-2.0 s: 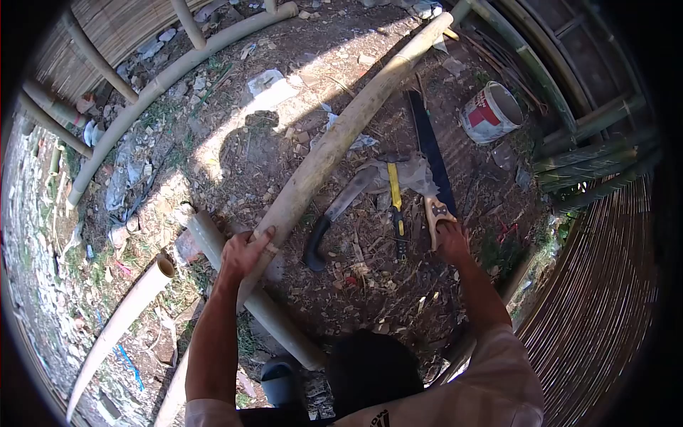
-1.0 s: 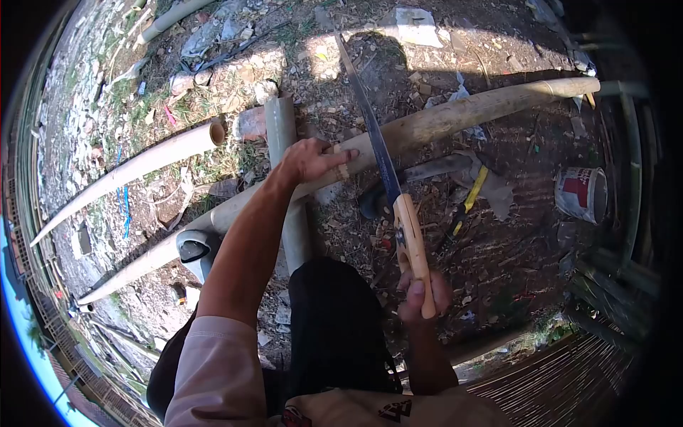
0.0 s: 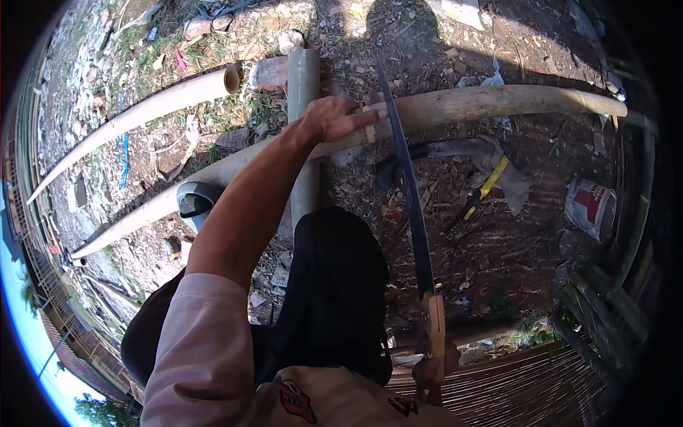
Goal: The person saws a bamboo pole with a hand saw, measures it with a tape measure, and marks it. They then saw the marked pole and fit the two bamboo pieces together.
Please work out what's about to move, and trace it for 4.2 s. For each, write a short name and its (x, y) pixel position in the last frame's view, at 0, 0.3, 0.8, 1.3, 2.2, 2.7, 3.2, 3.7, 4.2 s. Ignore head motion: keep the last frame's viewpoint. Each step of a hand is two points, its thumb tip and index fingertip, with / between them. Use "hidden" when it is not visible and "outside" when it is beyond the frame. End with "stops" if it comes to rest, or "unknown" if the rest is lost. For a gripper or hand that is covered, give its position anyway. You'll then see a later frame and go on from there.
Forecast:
hand saw with wooden handle: (420, 246) (416, 206) (421, 234) (417, 209) (397, 133) (409, 190) (414, 202) (388, 118) (402, 165)
long bamboo pole: (304, 139) (302, 140) (294, 147) (294, 147) (290, 145) (288, 144) (289, 144) (282, 143) (281, 144)
left hand: (383, 116)/(350, 122) (381, 118)/(350, 122) (348, 144)/(344, 121) (348, 141)/(345, 117) (345, 142)/(343, 115) (346, 137)/(342, 111) (352, 139)/(349, 113) (344, 135)/(343, 109) (346, 139)/(347, 120)
right hand: (424, 358)/(428, 341) (424, 309)/(422, 300) (425, 336)/(425, 328) (426, 302)/(418, 294) (404, 219)/(403, 226) (423, 288)/(413, 283) (420, 298)/(416, 288) (408, 202)/(404, 213) (414, 254)/(406, 251)

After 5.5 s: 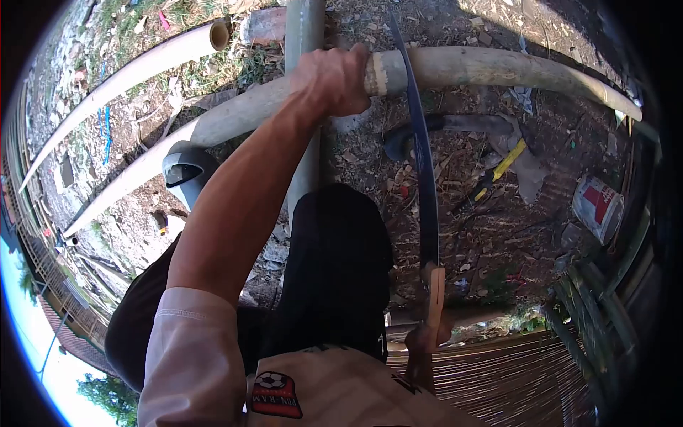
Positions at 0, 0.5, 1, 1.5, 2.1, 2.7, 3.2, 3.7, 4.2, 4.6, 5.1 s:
hand saw with wooden handle: (428, 203) (425, 157) (421, 77) (423, 97) (432, 191) (422, 72) (428, 114) (433, 176) (426, 181) (444, 247) (443, 209)
long bamboo pole: (277, 98) (280, 97) (279, 89) (278, 91) (273, 90) (267, 93) (256, 98) (264, 95) (233, 107) (209, 122) (163, 164)
left hand: (357, 95)/(352, 64) (363, 93)/(360, 62) (359, 82)/(358, 47) (363, 89)/(360, 55) (363, 84)/(360, 53) (364, 82)/(358, 49) (364, 83)/(361, 55) (368, 78)/(364, 45) (364, 83)/(358, 51) (366, 79)/(359, 46) (214, 118)/(214, 41)
right hand: (427, 314)/(423, 286) (418, 264)/(414, 252) (427, 168)/(426, 174) (427, 182)/(420, 190) (425, 284)/(422, 264) (427, 164)/(420, 170) (429, 209)/(420, 207) (430, 284)/(423, 265) (429, 290)/(423, 276) (422, 353)/(430, 335) (425, 290)/(441, 278)

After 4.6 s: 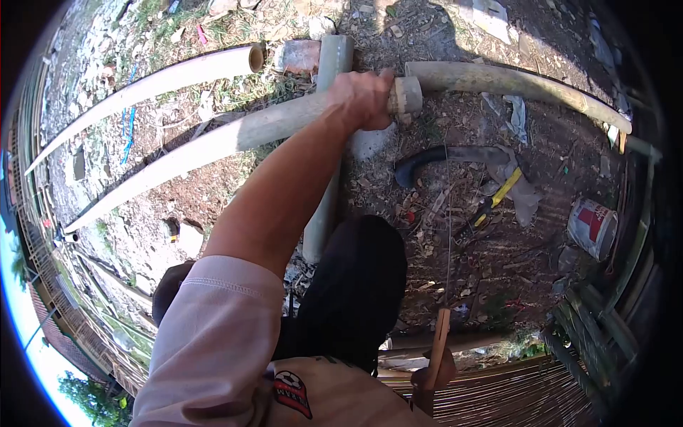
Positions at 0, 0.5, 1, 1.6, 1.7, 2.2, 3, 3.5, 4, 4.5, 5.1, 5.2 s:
hand saw with wooden handle: (447, 267) (443, 235) (430, 242) stops
long bamboo pole: (245, 133) (202, 162) (197, 173) (208, 174) (208, 170) (232, 168) (235, 151) (218, 172) (230, 178) (205, 191) (236, 189) (236, 189)
orange and black tape measure: (172, 230) (172, 230) (172, 230) (172, 230) (172, 230) (172, 230) (172, 230) (172, 230) (172, 230) (172, 230) (171, 232) (187, 222)
left hand: (384, 111)/(380, 82) (260, 127)/(266, 61) (170, 194)/(161, 172) (170, 205)/(175, 175) (174, 203)/(187, 170) (182, 196)/(197, 165) (198, 189)/(196, 160) (214, 209)/(202, 130) (200, 202)/(188, 175) (179, 243)/(162, 238) (155, 249)/(167, 209) (166, 242)/(185, 201)
right hand: (428, 363)/(434, 349) (428, 309)/(444, 297) (252, 160)/(237, 137) (237, 170)/(224, 147) (256, 159)/(244, 133) (267, 180)/(276, 138) (272, 91)/(305, 66) (352, 147)/(333, 104) (368, 179)/(381, 113) (340, 198)/(321, 121) (199, 272)/(196, 222) (189, 254)/(192, 208)

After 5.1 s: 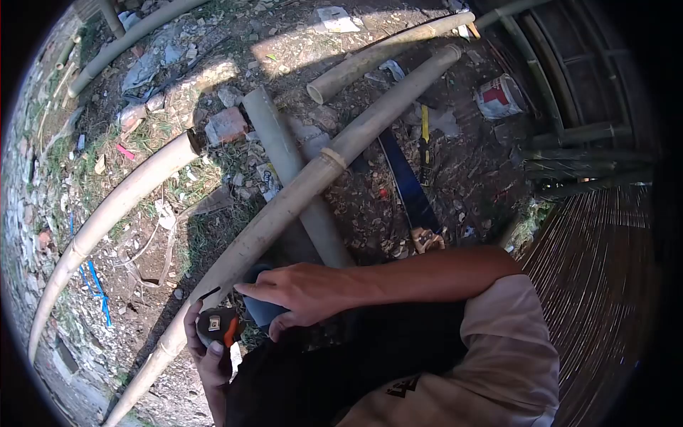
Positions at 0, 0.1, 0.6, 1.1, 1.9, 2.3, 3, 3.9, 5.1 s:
long bamboo pole: (267, 224) (267, 224) (267, 224) (267, 224) (267, 224) (267, 224) (267, 224) (209, 282) (239, 253)
orange and black tape measure: (218, 327) (231, 301) (269, 296) (272, 317) (291, 223) (268, 253) (197, 299) (169, 338) (215, 291)
thin dark pencil: (209, 292) (216, 288) (250, 268) (492, 37) (444, 127) (428, 153) hidden hidden hidden
left hand: (219, 344)/(200, 306) (229, 324)/(215, 282) (289, 315)/(277, 269) (286, 323)/(287, 298) (303, 217)/(293, 229) (281, 247)/(274, 253) (203, 291)/(202, 291) (176, 336)/(173, 338) (221, 286)/(218, 285)
right hand: (278, 335)/(243, 289) (258, 322)/(233, 273) (283, 297)/(276, 261) (494, 49)/(502, 42) (390, 107)/(387, 119) (409, 96)/(408, 106) (390, 89)/(406, 89) (253, 256)/(211, 236) (344, 171)/(311, 131)

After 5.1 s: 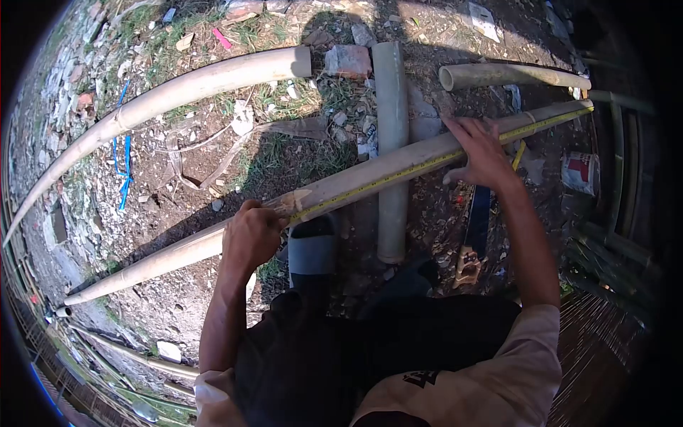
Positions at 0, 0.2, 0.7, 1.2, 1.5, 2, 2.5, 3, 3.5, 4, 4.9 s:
long bamboo pole: (320, 195) (317, 196) (302, 201) (306, 198) (314, 201) (306, 204) (347, 192) (347, 192) (349, 190) (339, 198) (445, 157)
orange and black tape measure: (272, 222) (269, 222) (274, 219) (274, 219) (308, 238) (365, 238) (357, 240) (356, 237) (349, 239) hidden hidden
left hand: (282, 220)/(278, 217) (282, 221)/(277, 220) (282, 220)/(276, 221) (283, 222)/(277, 222) (314, 237)/(304, 239) (363, 240)/(357, 238) (377, 244)/(370, 243) (375, 242)/(367, 240) (372, 233)/(352, 223) (357, 208)/(331, 190) (444, 175)/(423, 150)
right hand: (454, 166)/(447, 115) (409, 165)/(410, 145) (370, 175)/(378, 166) (360, 181)/(372, 172) (361, 183)/(375, 171) (358, 183)/(369, 172) (361, 187)/(369, 173) (364, 187)/(369, 172) (363, 190)/(365, 158) (375, 203)/(379, 164) (469, 158)/(468, 141)

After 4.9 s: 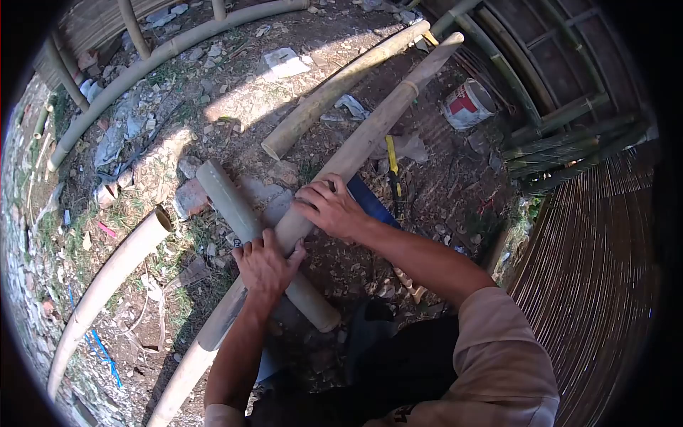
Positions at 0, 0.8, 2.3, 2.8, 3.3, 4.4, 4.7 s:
hand saw with wooden handle: (376, 208) (390, 237) (340, 214) (334, 231) (346, 242) (372, 259) (374, 255)
long bamboo pole: (283, 237) (292, 231) (263, 241) (263, 241) (266, 250) (281, 252) (285, 249)
left hand: (300, 246)/(270, 240) (314, 226)/(287, 222) (295, 214)/(272, 217) (293, 214)/(270, 213) (303, 224)/(275, 219) (310, 220)/(291, 222) (313, 216)/(291, 221)
right hand: (311, 216)/(298, 205) (413, 297)/(413, 282) (399, 293)/(396, 281) (399, 294)/(394, 287) (415, 286)/(410, 293) (436, 314)/(424, 300) (447, 337)/(428, 294)

